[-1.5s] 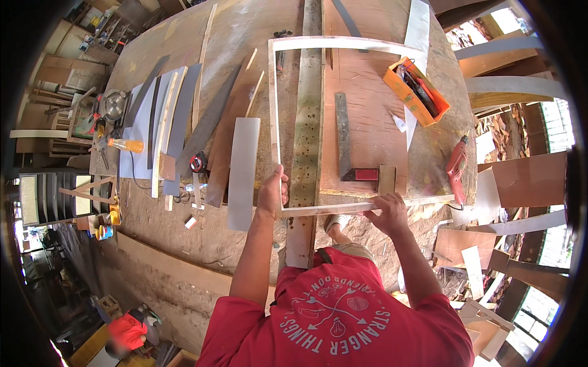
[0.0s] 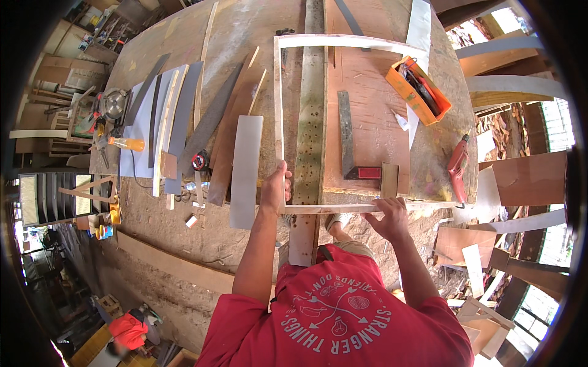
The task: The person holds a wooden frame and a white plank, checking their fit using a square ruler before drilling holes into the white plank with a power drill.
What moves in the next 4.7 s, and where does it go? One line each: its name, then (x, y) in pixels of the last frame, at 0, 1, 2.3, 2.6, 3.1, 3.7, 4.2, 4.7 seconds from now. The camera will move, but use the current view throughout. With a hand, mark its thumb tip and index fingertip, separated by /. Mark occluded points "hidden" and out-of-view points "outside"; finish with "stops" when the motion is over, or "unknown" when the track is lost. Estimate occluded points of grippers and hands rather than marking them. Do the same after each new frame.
white plank: (245, 172) (245, 166) (310, 155) (349, 150) (330, 129) (299, 147) (296, 152) (296, 153)
left hand: (282, 162)/(289, 177) (256, 196)/(229, 188) (284, 159)/(287, 162) (255, 171)/(251, 168) (272, 182)/(275, 183) (276, 182)/(285, 186) (277, 185)/(287, 190) (276, 184)/(287, 192)
right hand: (365, 215)/(375, 205) (351, 207)/(362, 189) (321, 197)/(330, 191) (363, 166)/(345, 158) (339, 143)/(329, 142) (306, 159)/(303, 157) (305, 161)/(300, 159) (305, 164)/(301, 163)

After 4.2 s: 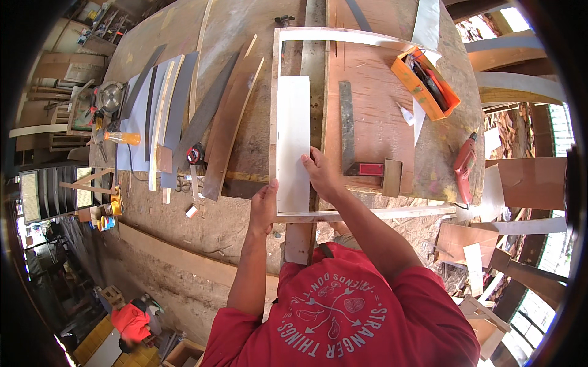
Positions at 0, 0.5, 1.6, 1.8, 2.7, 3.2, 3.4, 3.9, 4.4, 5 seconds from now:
left hand: (273, 180)/(284, 185) (273, 179)/(284, 187) (272, 178)/(284, 189) (272, 177)/(285, 185) (264, 157)/(300, 158) (264, 157)/(304, 161) (262, 158)/(302, 160) (264, 158)/(311, 172) (265, 160)/(311, 172) (264, 159)/(300, 160)
right hand: (303, 155)/(298, 153) (303, 158)/(299, 156) (302, 156)/(301, 154) (302, 157)/(302, 154) (304, 157)/(303, 156) (303, 164)/(306, 149) (306, 170)/(316, 148) (322, 227)/(317, 203) (322, 220)/(317, 204) (303, 157)/(314, 145)

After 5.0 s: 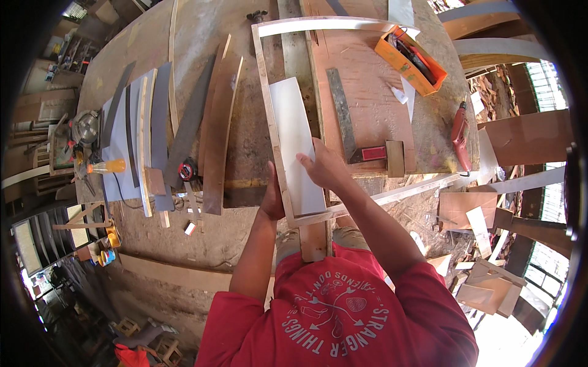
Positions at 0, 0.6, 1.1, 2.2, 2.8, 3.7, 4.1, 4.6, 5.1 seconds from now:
U-shaped wooden frame: (271, 126) (293, 123) stops
white plank: (296, 147) (322, 123) (343, 132) (201, 174) (213, 171) (262, 168) (264, 167) stops
try square with red handle: (345, 129) (345, 129) (345, 129) (342, 126) (425, 100) (332, 94) (334, 90) (341, 89) (336, 95)
left hand: (264, 163)/(300, 157) (269, 163)/(269, 158) (354, 231)/(333, 188) (206, 195)/(196, 167) (216, 192)/(203, 164) (263, 196)/(264, 164) (266, 198)/(265, 165) (270, 202)/(268, 167) (267, 200)/(270, 166)
right hand: (302, 153)/(311, 139) (337, 109)/(322, 110) (351, 113)/(331, 115) (359, 156)/(353, 138) (417, 152)/(414, 141) (348, 194)/(390, 144) (353, 194)/(388, 148) (361, 198)/(408, 148) (353, 198)/(392, 156)

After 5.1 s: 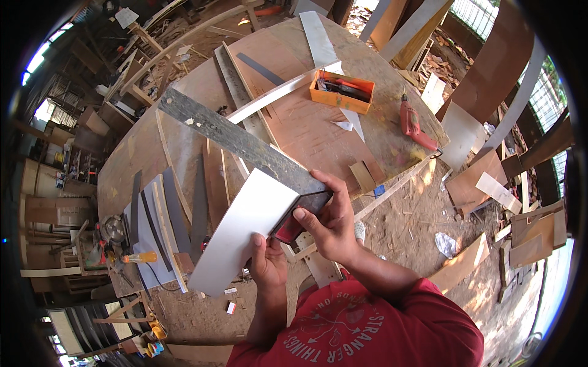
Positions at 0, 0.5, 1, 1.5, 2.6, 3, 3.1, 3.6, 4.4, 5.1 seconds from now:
U-shaped wooden frame: (245, 172) (245, 172) (245, 172) (245, 172) (245, 172) (245, 172) (245, 172) (245, 172) (245, 172) (241, 221)
white plank: (248, 218) (250, 222) (250, 221) (212, 235) (259, 202) (267, 217) (269, 218) (269, 210) (304, 195) (279, 197)
try square with red handle: (263, 156) (246, 187) (248, 185) (329, 130) (333, 135) (339, 135) (342, 134) (340, 143) (326, 150) (326, 150)
left hand: (253, 238)/(251, 217) (246, 245)/(257, 220) (249, 246)/(258, 219) (222, 221)/(219, 216) (249, 239)/(238, 220) (254, 247)/(251, 230) (253, 247)/(252, 231) (256, 233)/(255, 226) (263, 201)/(254, 208) (272, 219)/(275, 223)
right hand: (299, 213)/(313, 174) (288, 239)/(312, 197) (290, 237)/(315, 199) (344, 190)/(368, 161) (350, 186)/(372, 158) (356, 180)/(377, 154) (354, 173)/(375, 148) (346, 164)/(358, 148) (319, 201)/(323, 199) (287, 203)/(298, 193)

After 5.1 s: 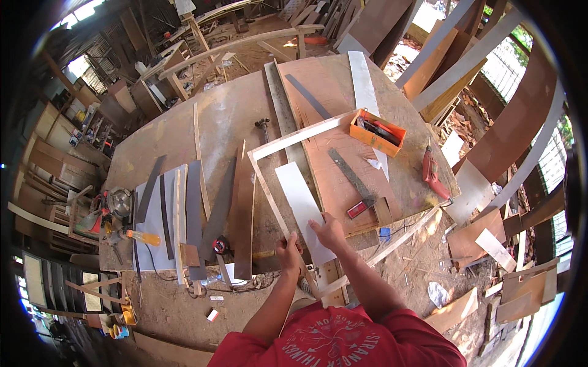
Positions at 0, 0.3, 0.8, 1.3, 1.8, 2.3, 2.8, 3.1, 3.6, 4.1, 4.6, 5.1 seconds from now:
U-shaped wooden frame: (279, 220) (287, 223) (270, 194) (255, 178) (253, 179) (254, 176) (270, 181) (283, 177) (285, 177) (282, 174) (279, 168) (281, 168)
white plank: (304, 213) (290, 213) (287, 205) (283, 202) (281, 208) stops
left hand: (292, 232)/(293, 236) (285, 239)/(288, 236) (264, 194)/(273, 196) (264, 195)/(271, 197) (251, 184)/(257, 182) (249, 170)/(251, 169) (247, 177)/(253, 181) (258, 203)/(264, 207) (258, 203)/(264, 204) (259, 203)/(264, 206) (259, 205)/(265, 208) (266, 184)/(272, 188)
right hand: (311, 220)/(320, 214) (296, 222)/(305, 216) (294, 216)/(306, 210) (289, 215)/(301, 208) (289, 223)/(300, 214) (289, 223)/(298, 214) (287, 227)/(298, 217) (287, 226)/(296, 214) (285, 225)/(294, 214) (285, 227)/(296, 216) (264, 239)/(303, 208) (276, 240)/(299, 210)

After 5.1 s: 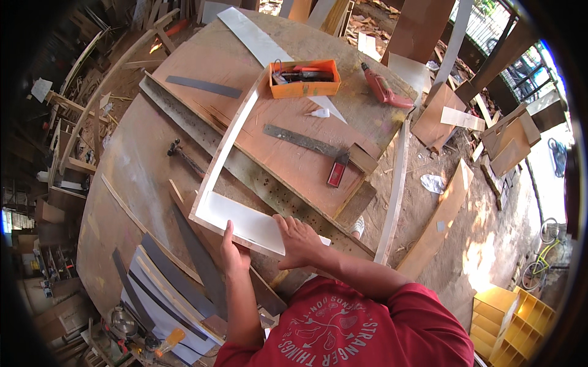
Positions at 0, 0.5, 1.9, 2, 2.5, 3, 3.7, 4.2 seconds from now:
U-shaped wooden frame: (263, 250) (273, 260) (441, 204) (437, 191) (427, 139) (409, 104) (413, 93) (412, 90)
white plank: (261, 229) (273, 240) (463, 124) (454, 111) (415, 73) (368, 47) (350, 88) (348, 85)
left hand: (228, 220)/(235, 214) (241, 237)/(239, 228) (380, 239)/(375, 237) (384, 229)/(379, 228) (399, 177)/(393, 179) (406, 140)/(401, 135) (419, 125)/(418, 123) (423, 129)/(416, 122)
right hand: (282, 263)/(279, 216) (299, 274)/(290, 227) (475, 155)/(478, 134) (469, 145)/(472, 122) (439, 93)/(433, 80) (394, 53)/(381, 43) (364, 84)/(340, 79) (437, 78)/(433, 84)

